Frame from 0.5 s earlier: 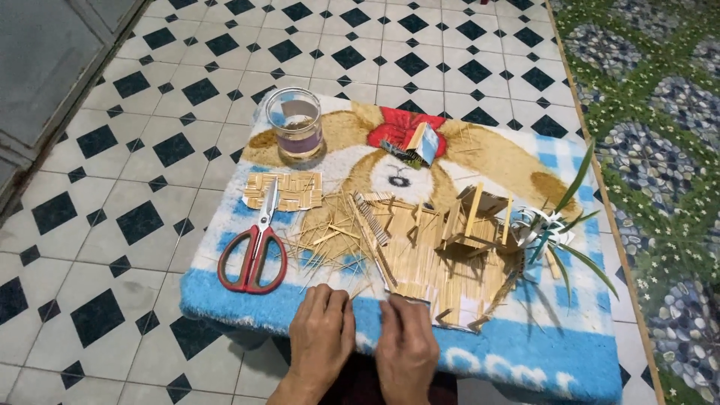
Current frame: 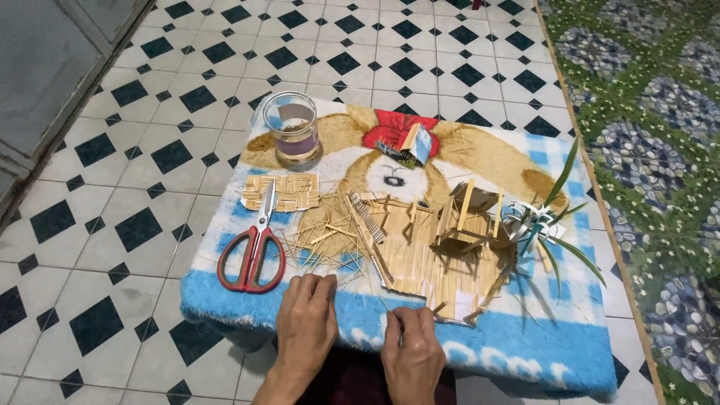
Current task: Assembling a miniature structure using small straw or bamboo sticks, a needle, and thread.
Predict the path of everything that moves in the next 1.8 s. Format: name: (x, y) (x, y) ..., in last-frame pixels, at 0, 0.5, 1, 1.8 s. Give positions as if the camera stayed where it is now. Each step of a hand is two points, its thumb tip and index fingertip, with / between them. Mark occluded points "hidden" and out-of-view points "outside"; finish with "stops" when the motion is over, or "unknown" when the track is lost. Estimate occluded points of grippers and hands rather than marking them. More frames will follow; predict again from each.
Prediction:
thin bamboo stick: (385, 307) (410, 335) (412, 279) (424, 290)
left hand: (329, 298)/(334, 279) (402, 334)/(404, 323) (397, 288)/(403, 280) (409, 288)/(409, 292)
right hand: (394, 320)/(396, 318) (416, 346)/(415, 343) (520, 340)/(531, 339) (523, 324)/(541, 328)

